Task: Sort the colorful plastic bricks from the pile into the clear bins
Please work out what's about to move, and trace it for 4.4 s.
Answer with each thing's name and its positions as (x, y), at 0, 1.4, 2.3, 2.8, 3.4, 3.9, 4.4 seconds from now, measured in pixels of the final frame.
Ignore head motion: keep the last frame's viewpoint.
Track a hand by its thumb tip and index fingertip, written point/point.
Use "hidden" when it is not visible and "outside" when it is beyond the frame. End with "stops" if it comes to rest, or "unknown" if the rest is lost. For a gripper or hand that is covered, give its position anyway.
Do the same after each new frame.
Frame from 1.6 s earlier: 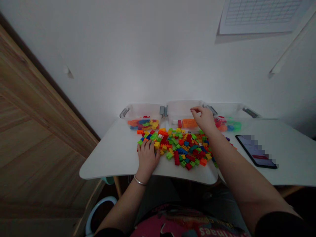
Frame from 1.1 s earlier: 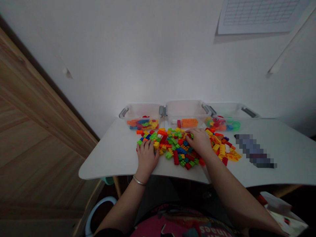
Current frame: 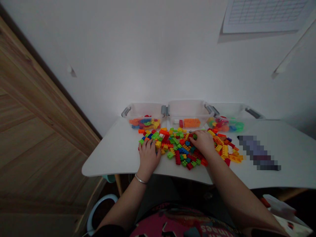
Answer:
small red brick: hidden (180, 115) (177, 123) stops
right hand: (191, 137)/(192, 134) (180, 111)/(182, 114) (206, 118)/(204, 115) (219, 140)/(219, 137) (215, 139)/(216, 135) (215, 140)/(219, 137) unknown

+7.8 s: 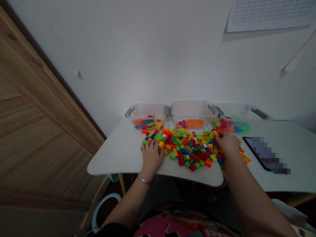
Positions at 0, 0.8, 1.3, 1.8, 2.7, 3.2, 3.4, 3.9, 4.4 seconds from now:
small yellow brick: (216, 134) (219, 125) (200, 118) (181, 111) (177, 124) stops
right hand: (216, 135)/(219, 135) (218, 129)/(220, 130) unknown

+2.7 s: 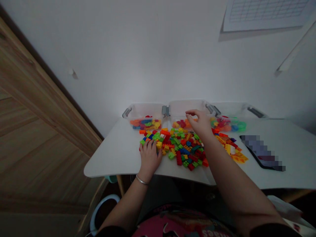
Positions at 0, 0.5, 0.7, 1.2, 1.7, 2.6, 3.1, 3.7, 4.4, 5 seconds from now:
light blue brick: hidden hidden hidden hidden (189, 144) (191, 138) (182, 150) (199, 127) (221, 121) (220, 123)
left hand: (160, 149)/(157, 141) (160, 149)/(158, 141) (160, 149)/(158, 141) (161, 149)/(158, 141) (160, 149)/(159, 141) (161, 149)/(160, 139) (179, 151)/(177, 143) (169, 153)/(168, 143) (163, 151)/(161, 141) (164, 151)/(161, 141)
right hand: (187, 115)/(186, 114) (200, 145)/(199, 142) (195, 149)/(195, 144) (190, 145)/(191, 142) (188, 145)/(190, 143) (191, 141)/(192, 136) (181, 152)/(179, 147) (200, 131)/(200, 127) (226, 116)/(227, 120) (213, 124)/(211, 122)

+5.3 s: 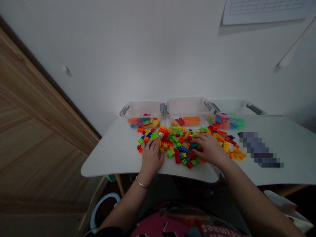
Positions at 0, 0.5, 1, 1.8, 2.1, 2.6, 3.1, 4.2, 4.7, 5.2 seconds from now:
long teal brick: (195, 145) (194, 145) (195, 141) (170, 150) (170, 147) (173, 145) (204, 104) (191, 119) stops
left hand: (162, 151)/(160, 138) (162, 151)/(160, 138) (162, 151)/(160, 138) (172, 152)/(169, 147) (167, 150)/(164, 143) (167, 150)/(164, 140) (168, 152)/(166, 142) (168, 152)/(168, 143) stops
right hand: (193, 148)/(191, 143) (192, 149)/(190, 144) (196, 143)/(193, 139) (173, 152)/(169, 149) (176, 150)/(173, 144) (179, 147)/(177, 143) (204, 111)/(206, 108) (193, 114)/(193, 109) (183, 139)/(184, 137) (183, 140)/(184, 139)

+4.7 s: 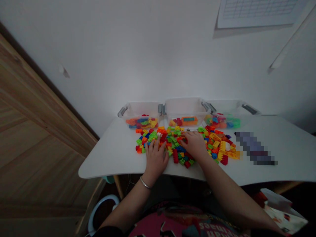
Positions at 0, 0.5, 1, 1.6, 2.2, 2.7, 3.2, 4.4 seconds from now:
bright orange brick: (181, 140) (181, 140) (186, 123) (184, 109) (179, 122) stops
left hand: (166, 152)/(166, 143) (166, 152)/(166, 143) (166, 152)/(166, 143) (166, 152)/(166, 143) (166, 153)/(166, 144) (166, 153)/(166, 143) (149, 145)/(148, 137) (144, 143)/(144, 140)
right hand: (181, 139)/(182, 137) (181, 140)/(181, 139) (186, 127)/(186, 123) (184, 109)/(185, 108) (185, 109)/(185, 110) (181, 143)/(179, 139) (181, 151)/(179, 147) (176, 160)/(173, 152)

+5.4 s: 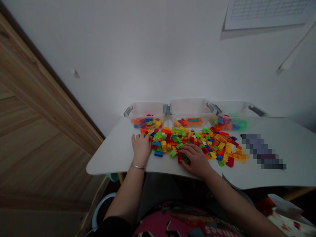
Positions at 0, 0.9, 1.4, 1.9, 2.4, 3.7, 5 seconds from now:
red brick: (150, 138) (150, 110) (150, 113) hidden hidden hidden hidden
large yellow brick: hidden hidden (164, 145) (164, 145) (164, 144) (168, 104) (177, 123)
left hand: (150, 141)/(150, 138) (152, 111)/(152, 109) (153, 112)/(153, 112) (156, 122)/(158, 118) (164, 146)/(166, 139) (165, 110)/(164, 104) (160, 132)/(161, 129)

